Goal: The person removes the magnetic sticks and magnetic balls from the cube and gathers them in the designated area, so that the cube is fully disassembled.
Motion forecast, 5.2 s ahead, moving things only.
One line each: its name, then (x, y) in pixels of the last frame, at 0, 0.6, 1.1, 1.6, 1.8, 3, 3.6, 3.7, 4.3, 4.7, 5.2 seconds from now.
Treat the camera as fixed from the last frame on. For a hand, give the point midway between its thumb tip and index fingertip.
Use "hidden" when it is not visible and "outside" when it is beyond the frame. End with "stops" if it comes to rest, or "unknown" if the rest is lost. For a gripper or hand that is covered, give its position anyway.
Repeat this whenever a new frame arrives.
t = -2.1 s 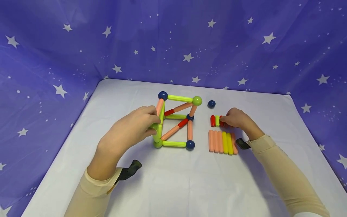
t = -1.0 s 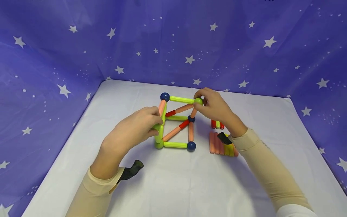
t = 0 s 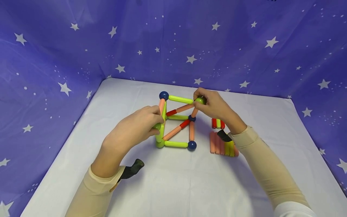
green magnetic ball: (201, 101) (201, 102) (203, 103) (214, 96) (217, 96) (220, 107) stops
long pink magnetic stick: (195, 113) (195, 113) (195, 113) (195, 113) (195, 113) (195, 113) (195, 113) (195, 113) (206, 124) (236, 128) (241, 145)
right hand: (194, 102) (195, 102) (197, 103) (206, 96) (212, 96) (223, 102) (208, 103) (201, 107) (207, 124) (240, 130) (241, 148)

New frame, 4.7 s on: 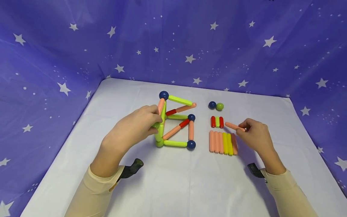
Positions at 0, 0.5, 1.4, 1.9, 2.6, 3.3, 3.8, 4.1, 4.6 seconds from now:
long pink magnetic stick: (234, 127) (239, 144) stops
long green magnetic stick: (180, 101) (180, 101) (180, 101) (173, 114) (234, 128) (243, 146) hidden hidden hidden
long pink magnetic stick: (185, 108) (185, 108) (185, 108) (185, 108) (185, 108) (185, 108) (185, 108) (184, 108) (198, 99)
right hand: (239, 129) (239, 147) (187, 105) (174, 114) (233, 129) (243, 136) (198, 109) (186, 109) (198, 101)

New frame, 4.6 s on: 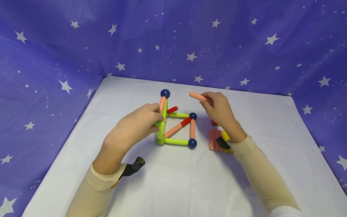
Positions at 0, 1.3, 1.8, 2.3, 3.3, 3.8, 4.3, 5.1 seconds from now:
long pink magnetic stick: (200, 98) (249, 145) stops
short red magnetic stick: (172, 110) (172, 110) (172, 110) (171, 111) (238, 117) (231, 120) stops
left hand: (159, 128) (158, 128) (158, 128) (158, 128) (159, 128) (158, 128) (159, 127) (166, 89)
right hand: (200, 100) (250, 145) (209, 117) (172, 113) (240, 117) (232, 123) (229, 121) (152, 128)

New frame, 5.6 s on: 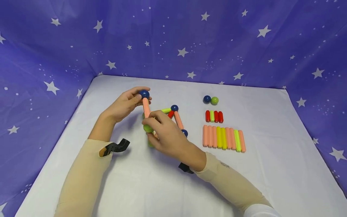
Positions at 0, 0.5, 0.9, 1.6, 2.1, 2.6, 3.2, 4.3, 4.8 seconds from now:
magnetic stick cube frame: (158, 115) (155, 134) (159, 133) (160, 136) (160, 136) (161, 137) (160, 137) (158, 135) (156, 136)
green magnetic ball: (148, 127) (174, 134) (179, 134) (180, 137) (182, 138) (187, 127) (225, 102) (222, 102) (223, 102)
long pink magnetic stick: (146, 108) (153, 131) (158, 131) (158, 134) (158, 134) (158, 134) (158, 134) (158, 134) (153, 134)
long green magnetic stick: (160, 138) (172, 145) hidden hidden hidden (180, 143) stops
long green magnetic stick: hidden (149, 139) (156, 139) stops
left hand: (145, 93) (135, 131) (145, 136) (145, 140) (145, 141) (145, 140) (145, 141) (145, 139) (144, 138)
right hand: (145, 128) (169, 135) (170, 135) (170, 138) (172, 140) (178, 129) (222, 102) (223, 99) (157, 136)

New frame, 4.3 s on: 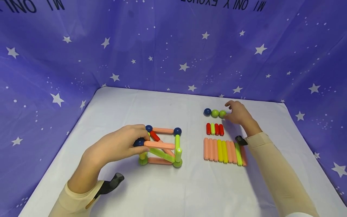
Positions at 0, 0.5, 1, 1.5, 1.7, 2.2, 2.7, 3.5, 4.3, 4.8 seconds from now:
long pink magnetic stick: (159, 145) (155, 144) (162, 167) (238, 141) (252, 147) (249, 155) stops
long green magnetic stick: (178, 155) (178, 155) (178, 155) (178, 155) (178, 155) (178, 155) (178, 155) (191, 168) (250, 146) (253, 155)
right hand: (224, 110) (159, 147) (166, 166) (237, 143) (251, 146) (248, 149) (194, 142) (186, 168) (246, 141) (252, 148)

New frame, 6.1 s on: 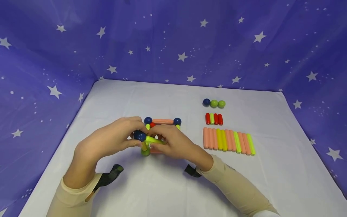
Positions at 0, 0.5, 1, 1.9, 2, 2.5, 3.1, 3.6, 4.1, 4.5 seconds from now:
long green magnetic stick: (155, 141) (162, 137) (209, 122) (256, 143) (256, 143) (257, 141) (257, 141) (257, 141) (257, 141) hidden
short green magnetic stick: (171, 147) (171, 147) (171, 147) (171, 147) (171, 147) (171, 147) (172, 156) (181, 147) (230, 116) (225, 119)
right hand: (147, 143) (156, 131) (204, 116) (255, 134) (252, 131) (180, 146) (168, 160) (179, 146) (228, 114) (225, 117)

